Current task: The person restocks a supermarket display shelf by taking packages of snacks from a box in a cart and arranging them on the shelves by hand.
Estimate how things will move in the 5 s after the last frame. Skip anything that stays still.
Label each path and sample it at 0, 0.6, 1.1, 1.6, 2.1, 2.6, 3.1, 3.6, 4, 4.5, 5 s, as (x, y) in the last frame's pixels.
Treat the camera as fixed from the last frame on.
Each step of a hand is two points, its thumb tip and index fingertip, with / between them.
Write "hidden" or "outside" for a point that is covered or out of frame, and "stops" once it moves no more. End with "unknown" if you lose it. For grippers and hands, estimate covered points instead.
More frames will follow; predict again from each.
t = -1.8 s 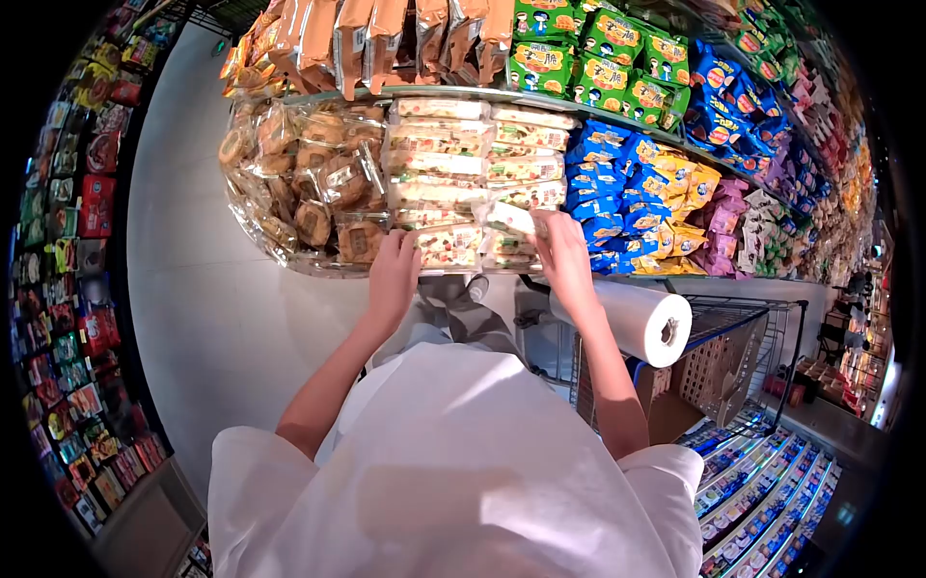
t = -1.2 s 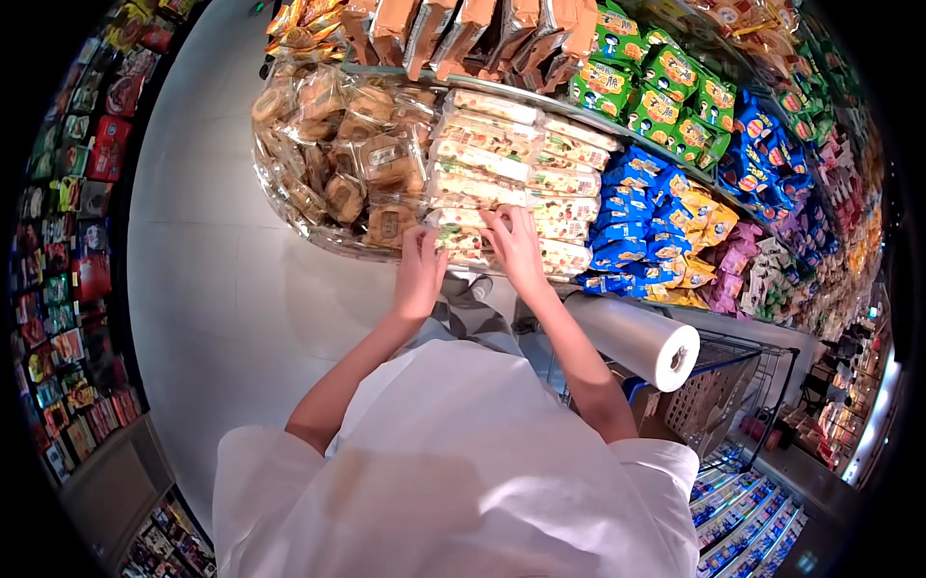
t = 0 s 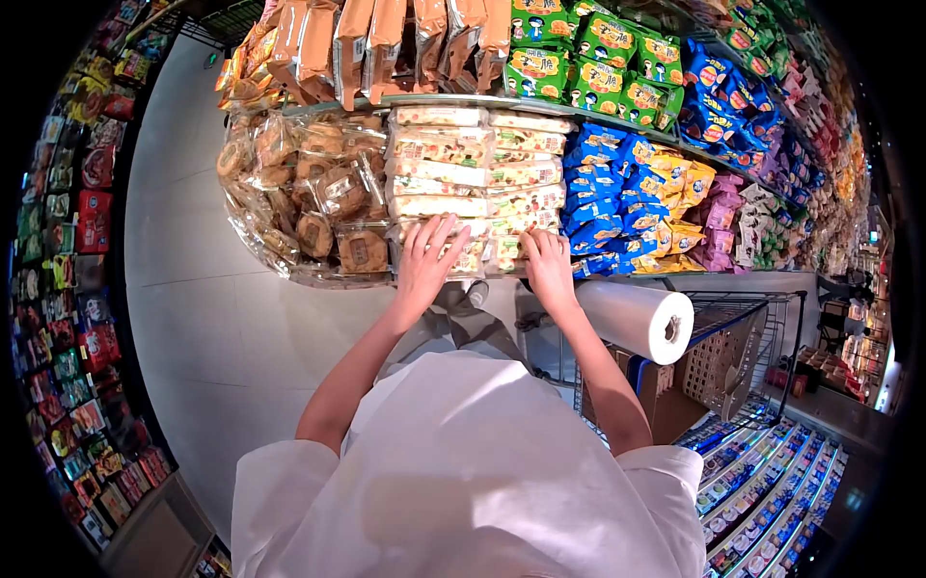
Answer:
left hand: (452, 254)/(467, 227) (464, 238)/(454, 199) (464, 242)/(451, 201) (471, 238)/(457, 192) (473, 240)/(454, 191) (471, 240)/(455, 194) (472, 239)/(458, 193) (470, 239)/(457, 193) (436, 275)/(445, 251) (469, 259)/(478, 224) (461, 266)/(464, 228)
right hand: (536, 256)/(528, 236) (475, 150)/(464, 116) (465, 138)/(477, 109) (477, 143)/(491, 133) (479, 164)/(492, 150) (440, 143)/(436, 128) (447, 155)/(440, 128) (454, 132)/(452, 118) (481, 145)/(483, 128) (551, 217)/(551, 212) (520, 191)/(532, 164)

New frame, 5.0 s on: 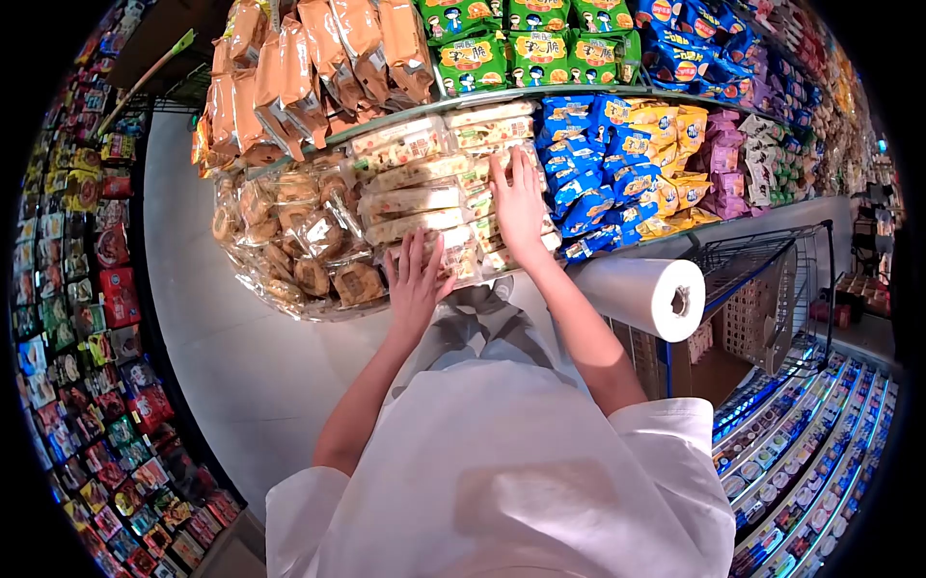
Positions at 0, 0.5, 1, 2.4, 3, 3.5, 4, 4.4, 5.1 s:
bunch of three white snack packs: hidden hidden hidden hidden (711, 327) (759, 366) (656, 332) (477, 158) (475, 140)
left hand: (453, 276)/(442, 240) (558, 365)/(579, 360) (703, 390)/(710, 382) (693, 361)/(689, 349) (702, 368)/(700, 356) (735, 393)/(737, 372) (643, 387)/(610, 302) (471, 186)/(468, 159) (459, 188)/(448, 178)
right hand: (493, 187)/(496, 157) (682, 397)/(687, 389) (680, 322)/(686, 318) (684, 292)/(690, 291) (704, 322)/(716, 294) (780, 379)/(749, 346) (641, 388)/(682, 253) (495, 203)/(479, 115) (499, 171)/(472, 106)

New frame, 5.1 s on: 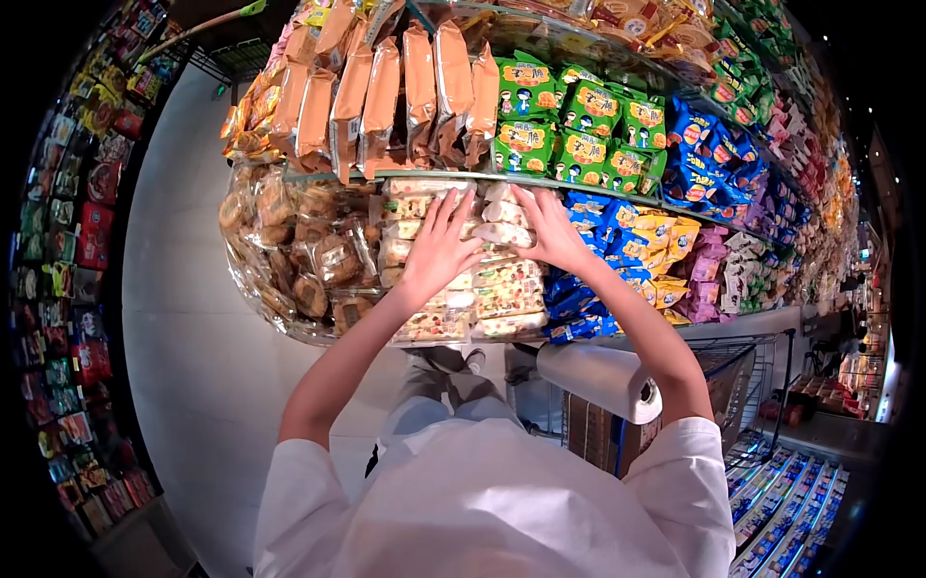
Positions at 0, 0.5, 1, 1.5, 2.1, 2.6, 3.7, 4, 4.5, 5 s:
left hand: (480, 255)/(472, 244) (480, 254)/(485, 240) (475, 249)/(482, 239) (501, 241)/(509, 216) (510, 237)/(524, 214) (513, 249)/(534, 221) (685, 445)/(680, 443) (635, 421)/(628, 408) (640, 423)/(633, 413) (635, 420)/(630, 417)
right hand: (518, 249)/(515, 186) (521, 245)/(506, 184) (544, 244)/(519, 215) (548, 249)/(541, 220) (548, 237)/(545, 224) (554, 242)/(558, 225) (639, 439)/(636, 440) (641, 457)/(638, 457) (637, 435)/(649, 427) (626, 444)/(645, 423)

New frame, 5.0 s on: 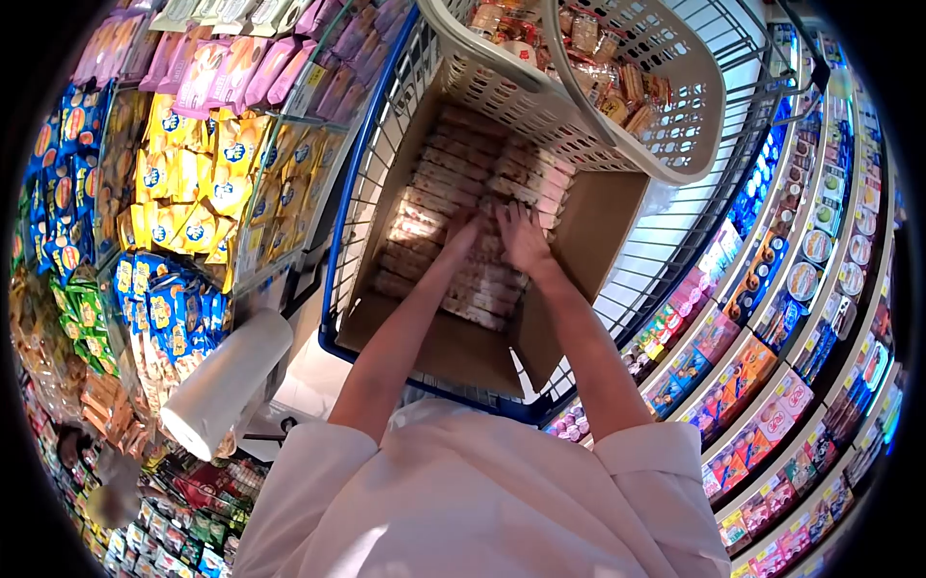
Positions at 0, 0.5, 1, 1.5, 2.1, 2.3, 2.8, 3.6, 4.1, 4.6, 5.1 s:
bunch of three white snack packs: (502, 238) (496, 230) (489, 274) (178, 542) (176, 435) (170, 422) (172, 421) (163, 409) (159, 399) (163, 386) (164, 380)
left hand: (481, 215)/(479, 211) (467, 205)/(473, 210) (467, 235)/(502, 221) (188, 525)/(183, 513) (184, 412)/(168, 407) (174, 412)/(164, 410) (160, 380)/(156, 378) (158, 379)/(148, 375) (160, 402)/(153, 397) (183, 413)/(166, 406) (192, 408)/(171, 398)
right hand: (507, 254)/(502, 202) (503, 253)/(498, 202) (494, 260)/(517, 203) outside/(137, 499) (199, 416)/(166, 418) (186, 402)/(166, 412) (196, 407)/(166, 412) (185, 398)/(157, 408) (175, 390)/(154, 393) (180, 382)/(162, 390) (187, 394)/(171, 393)

